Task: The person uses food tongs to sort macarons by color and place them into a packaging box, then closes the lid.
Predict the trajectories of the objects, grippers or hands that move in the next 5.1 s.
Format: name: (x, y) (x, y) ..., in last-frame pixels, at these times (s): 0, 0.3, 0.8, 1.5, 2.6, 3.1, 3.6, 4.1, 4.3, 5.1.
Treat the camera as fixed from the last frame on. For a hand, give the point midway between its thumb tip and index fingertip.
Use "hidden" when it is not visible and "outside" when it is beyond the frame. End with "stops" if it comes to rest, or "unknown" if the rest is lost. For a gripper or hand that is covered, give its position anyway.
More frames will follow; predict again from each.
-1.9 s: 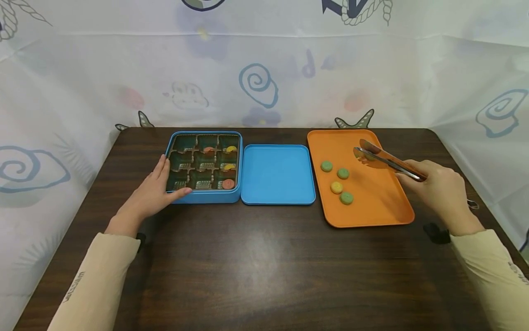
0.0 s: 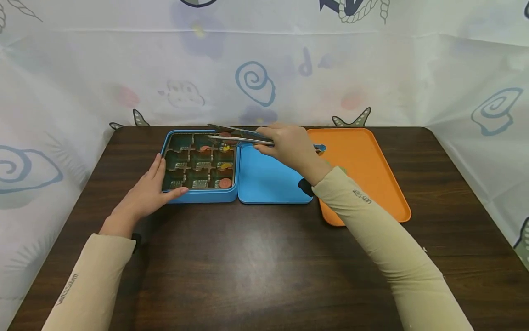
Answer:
metal food tongs: (255, 138) (237, 141) (226, 150) (228, 143) (350, 137) (381, 158) (379, 171) (377, 177) stops
pink macaron: (225, 134) (208, 142) (206, 152) (203, 165) stops
right hand: (248, 140) (231, 145) (220, 153) (223, 145) (340, 144) (370, 165) (368, 176) (366, 180) stops

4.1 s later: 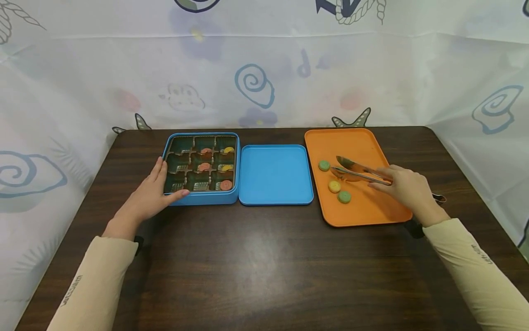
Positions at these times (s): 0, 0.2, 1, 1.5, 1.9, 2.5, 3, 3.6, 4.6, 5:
metal food tongs: (377, 177) (377, 177) (377, 177) (379, 171) (369, 158) (299, 144) (246, 156) (225, 172) (259, 159) (304, 155)
green macaron: (341, 171) (341, 170) hidden hidden hidden hidden hidden hidden (201, 186) (201, 186)
right hand: (366, 180) (365, 180) (366, 181) (367, 175) (357, 162) (290, 149) (238, 159) (218, 176) (251, 161) (294, 159)

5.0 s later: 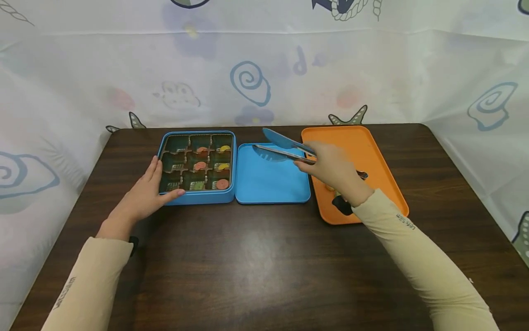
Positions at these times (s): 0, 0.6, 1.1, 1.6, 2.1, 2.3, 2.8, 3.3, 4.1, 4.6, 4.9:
metal food tongs: (301, 154) (348, 161) (351, 166) (352, 167) (352, 167) (353, 163) (345, 143) (316, 126) (239, 123) (212, 138) (205, 141)
green macaron: (321, 163) (321, 163) (321, 163) (323, 160) (323, 159) (324, 153) (316, 131) (286, 113) (213, 115) (186, 133) (179, 136)
right hand: (291, 157) (337, 163) (342, 168) (341, 171) (342, 169) (342, 166) (333, 145) (304, 126) (231, 125) (204, 140) (196, 144)

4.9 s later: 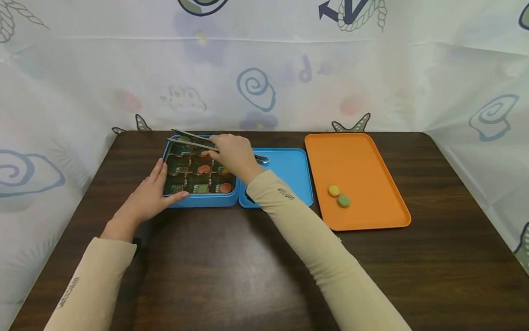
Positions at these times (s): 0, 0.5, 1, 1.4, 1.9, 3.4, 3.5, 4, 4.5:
metal food tongs: (211, 144) (203, 148) (205, 145) (228, 133) (292, 145) (372, 190) (372, 189) stops
right hand: (202, 147) (195, 151) (197, 147) (219, 136) (280, 146) (358, 191) stops

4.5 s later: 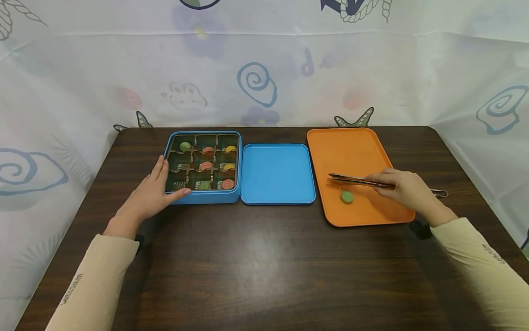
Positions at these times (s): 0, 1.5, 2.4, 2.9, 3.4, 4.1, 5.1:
metal food tongs: (378, 183) (320, 150) (224, 146) (205, 153) (205, 156) (227, 142) (375, 179)
yellow macaron: (339, 181) (281, 146) hidden hidden (181, 165) stops
right hand: (364, 185) (306, 152) (214, 149) (196, 156) (194, 159) (221, 144) (359, 182)

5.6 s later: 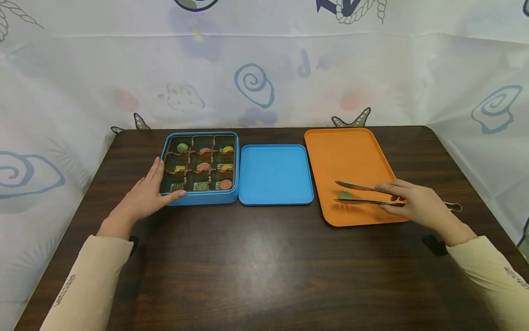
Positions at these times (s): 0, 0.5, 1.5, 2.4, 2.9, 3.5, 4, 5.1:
metal food tongs: (388, 198) (388, 199) (384, 181) (306, 152) (252, 153) (210, 163) (205, 169) (232, 152)
green macaron: (345, 196) (344, 195) (337, 173) (261, 151) (213, 156) (175, 167) (174, 174) (177, 186)
right hand: (372, 199) (371, 199) (364, 182) (290, 156) (240, 157) (200, 166) (196, 172) (224, 154)

